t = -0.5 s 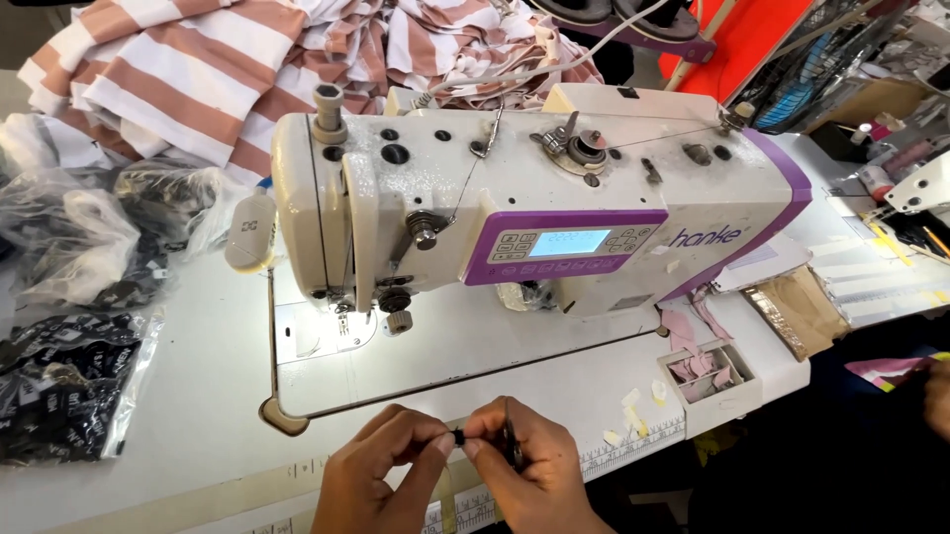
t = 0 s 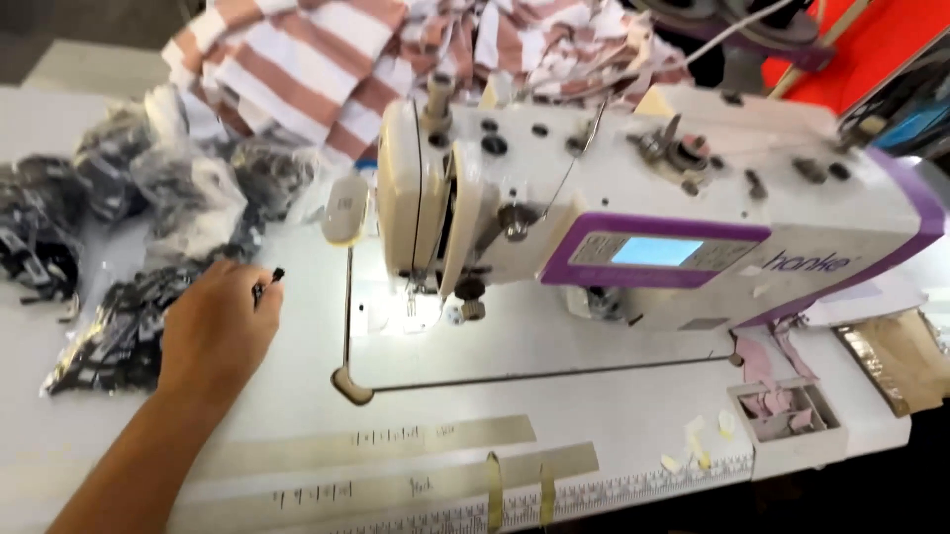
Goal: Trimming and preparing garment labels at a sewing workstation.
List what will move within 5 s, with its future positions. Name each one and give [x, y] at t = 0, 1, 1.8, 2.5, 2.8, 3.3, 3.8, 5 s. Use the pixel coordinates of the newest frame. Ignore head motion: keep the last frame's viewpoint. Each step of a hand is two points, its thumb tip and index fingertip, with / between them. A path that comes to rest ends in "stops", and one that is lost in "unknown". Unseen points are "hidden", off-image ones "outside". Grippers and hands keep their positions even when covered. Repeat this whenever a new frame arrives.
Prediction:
black thread snips: [601, 386] [631, 335] stops
small black label piece: [278, 274] [272, 251] stops
black label with white lettering: hidden [494, 428] [492, 412] [500, 416] [499, 417] [500, 425] [363, 409] [445, 393]
left hand: [273, 285]/[270, 294] [478, 442]/[506, 387] [479, 423]/[486, 391] [488, 430]/[493, 409] [489, 431]/[493, 420] [488, 434]/[492, 431] [356, 429]/[374, 404] [447, 429]/[452, 400]
right hand: [643, 476]/[633, 478] [501, 423]/[507, 434] [512, 428]/[506, 440] [527, 423]/[517, 435] [527, 429]/[520, 445] [539, 461]/[530, 469] [646, 325]/[635, 329] [575, 362]/[574, 369]

